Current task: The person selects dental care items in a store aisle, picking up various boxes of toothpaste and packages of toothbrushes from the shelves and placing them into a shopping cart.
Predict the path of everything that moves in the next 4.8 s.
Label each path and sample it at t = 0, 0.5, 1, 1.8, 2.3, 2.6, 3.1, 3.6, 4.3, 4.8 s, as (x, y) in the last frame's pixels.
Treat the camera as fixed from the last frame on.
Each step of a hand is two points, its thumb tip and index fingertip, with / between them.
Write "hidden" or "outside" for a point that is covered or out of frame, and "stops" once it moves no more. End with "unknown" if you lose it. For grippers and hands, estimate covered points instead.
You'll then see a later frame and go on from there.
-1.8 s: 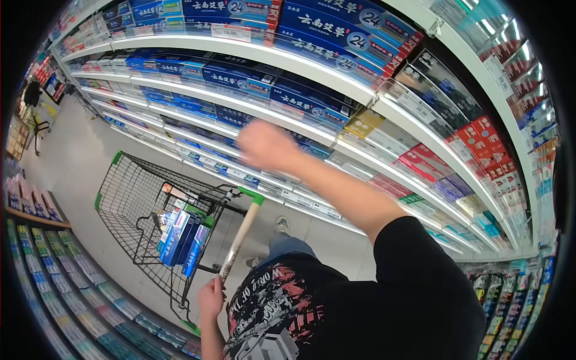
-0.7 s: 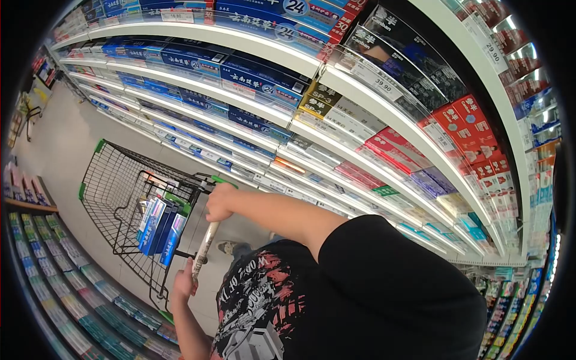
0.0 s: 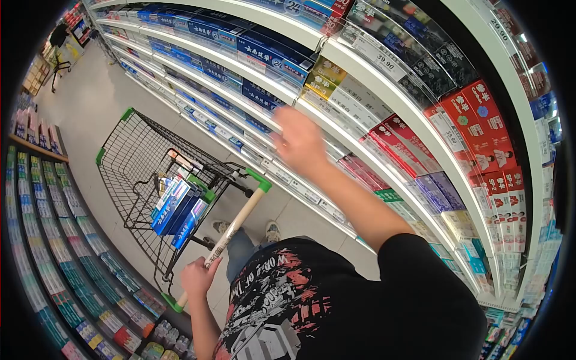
green-trimmed wire shopping cart: (169, 193) (174, 199) (169, 213) (174, 204) (161, 225) (164, 214) (167, 208) (167, 209) (169, 205) (173, 207)
gold and white toothpaste box: (347, 93) (342, 88) (349, 90) (324, 102) (218, 253) (184, 228) (192, 225) (190, 226) (194, 220) (195, 219)
left hand: (220, 260)/(203, 272) (227, 265)/(213, 276) (228, 266)/(216, 278) (233, 267)/(219, 275) (224, 277)/(203, 257) (186, 250)/(172, 242) (191, 240)/(180, 231) (177, 238)/(165, 238) (170, 234)/(184, 241) (173, 235)/(188, 239)
right hand: (273, 135)/(275, 117) (350, 115)/(366, 85) (353, 102)/(369, 94) (345, 125)/(344, 99) (237, 248)/(218, 244) (238, 227)/(232, 221) (243, 228)/(252, 225) (245, 227)/(253, 225) (246, 227)/(255, 225) (249, 228)/(257, 228)

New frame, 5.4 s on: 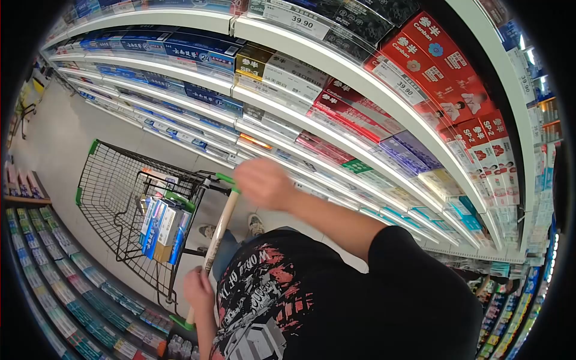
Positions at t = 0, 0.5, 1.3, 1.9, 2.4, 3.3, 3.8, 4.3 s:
green-trimmed wire shopping cart: (151, 219) (151, 218) (149, 219) (126, 250) (130, 242) (149, 225) (157, 224) (164, 227)
red toothpaste box: (353, 110) (351, 108) (351, 102) (204, 244) (171, 244) (147, 227) (189, 250) (189, 250)
left hand: (204, 273)/(198, 267) (201, 259)/(213, 272) (205, 259)/(214, 271) (198, 264)/(188, 247) (151, 269)/(159, 261) (162, 246)/(145, 240) (206, 278)/(205, 285) (213, 278)/(217, 291)
right hand: (242, 184)/(239, 180) (349, 127)/(351, 106) (362, 125)/(370, 104) (223, 242)/(197, 232) (219, 222)/(214, 214) (221, 231)/(224, 221) (240, 235)/(234, 222) (245, 230)/(241, 225)

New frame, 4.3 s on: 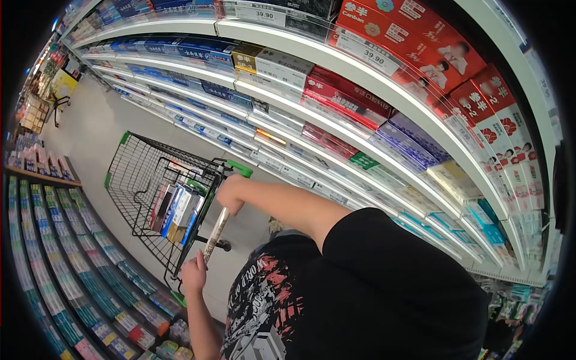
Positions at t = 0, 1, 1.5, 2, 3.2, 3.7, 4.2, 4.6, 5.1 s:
green-trimmed wire shopping cart: (167, 198) (186, 232) (188, 235) (185, 232) (186, 221) (187, 221) (188, 219) (189, 223) (187, 224)
left hand: (199, 251)/(203, 267) (243, 283)/(241, 290) (249, 285)/(245, 294) (245, 284)/(241, 293) stops
right hand: (237, 211)/(236, 206) (348, 105)/(351, 89) (350, 104)/(349, 93) (348, 104)/(349, 92) (289, 71)/(291, 66) (289, 70)/(288, 64) (344, 89)/(349, 70) (349, 72)/(353, 65) (357, 65)/(362, 54)

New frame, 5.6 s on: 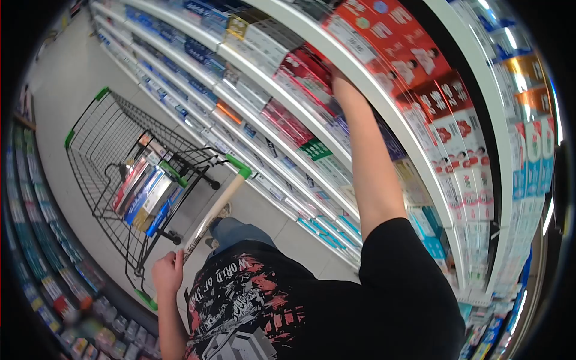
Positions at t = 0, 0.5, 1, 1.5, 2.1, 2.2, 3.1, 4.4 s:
green-trimmed wire shopping cart: (137, 180) (139, 182) (132, 189) (125, 206) (123, 212) (123, 212) (145, 192) (218, 242)
purple toothpaste box: hidden (363, 125) (372, 135) (366, 135) (173, 236) (168, 233) (155, 198) (242, 273)
left hand: (180, 251)/(176, 265) (180, 251)/(177, 264) (183, 253)/(179, 264) (183, 256)/(183, 267) (162, 254)/(155, 243) (150, 246)/(150, 239) (157, 225)/(140, 210) (266, 297)/(262, 306)
right hand: (330, 59)/(334, 56) (368, 136)/(387, 121) (379, 144)/(392, 142) (373, 157)/(385, 143) (196, 241)/(172, 225) (191, 239)/(170, 221) (203, 224)/(208, 222) (272, 269)/(275, 268)

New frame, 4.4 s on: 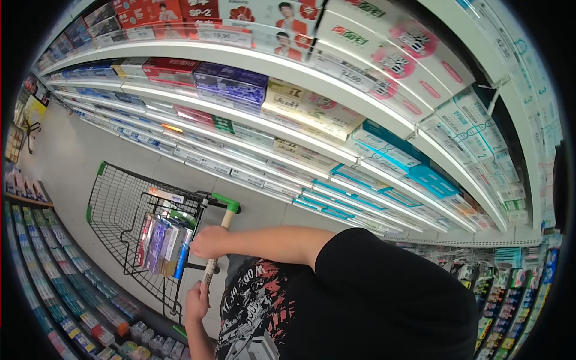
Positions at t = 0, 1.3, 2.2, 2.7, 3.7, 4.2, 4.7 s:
green-trimmed wire shopping cart: (148, 232) (175, 252) (160, 273) (160, 273) (169, 254) (170, 243) (170, 243)
large cream toothpaste pack: (308, 112) (304, 106) (257, 232) (221, 288) (207, 210) stops
left hand: (205, 283)/(207, 293) (250, 300)/(245, 306) (217, 315)/(188, 297) (180, 326)/(181, 301) (196, 315)/(192, 324) stops
right hand: (196, 251)/(205, 250) (331, 124)/(337, 105) (308, 226)/(297, 213) (251, 299)/(223, 253) (203, 209)/(206, 190) (201, 209)/(209, 191) (304, 108)/(310, 82)

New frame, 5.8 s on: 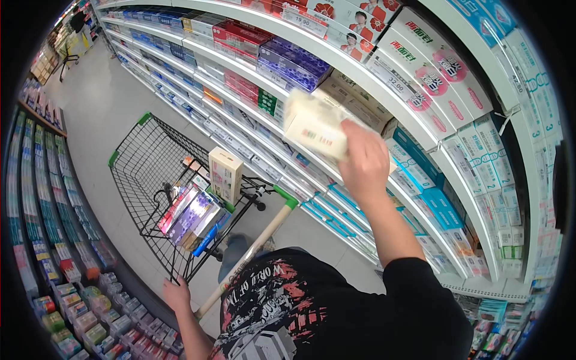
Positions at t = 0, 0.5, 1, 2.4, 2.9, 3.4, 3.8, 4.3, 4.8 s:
green-trimmed wire shopping cart: (180, 198) (150, 241) (166, 223) (170, 215) (182, 202) (198, 201) (204, 224) (226, 256) (247, 273)
large cream toothpaste pack: (320, 126) (242, 273) (159, 266) (168, 246) (164, 249) stops
left hand: (178, 277)/(166, 279) (208, 308)/(187, 286) (133, 287)/(132, 290) (136, 255)/(130, 263) (222, 290)/(214, 294) (216, 278)/(213, 296) (224, 290)/(219, 306) (251, 313)/(241, 322) (279, 328)/(267, 337)
right hand: (350, 146)/(351, 124) (230, 270)/(207, 260) (246, 225)/(242, 216) (247, 225)/(250, 217) (282, 223)/(281, 220) (281, 217)/(279, 217) (291, 231)/(289, 228) (313, 254)/(313, 249) (336, 269)/(335, 265)

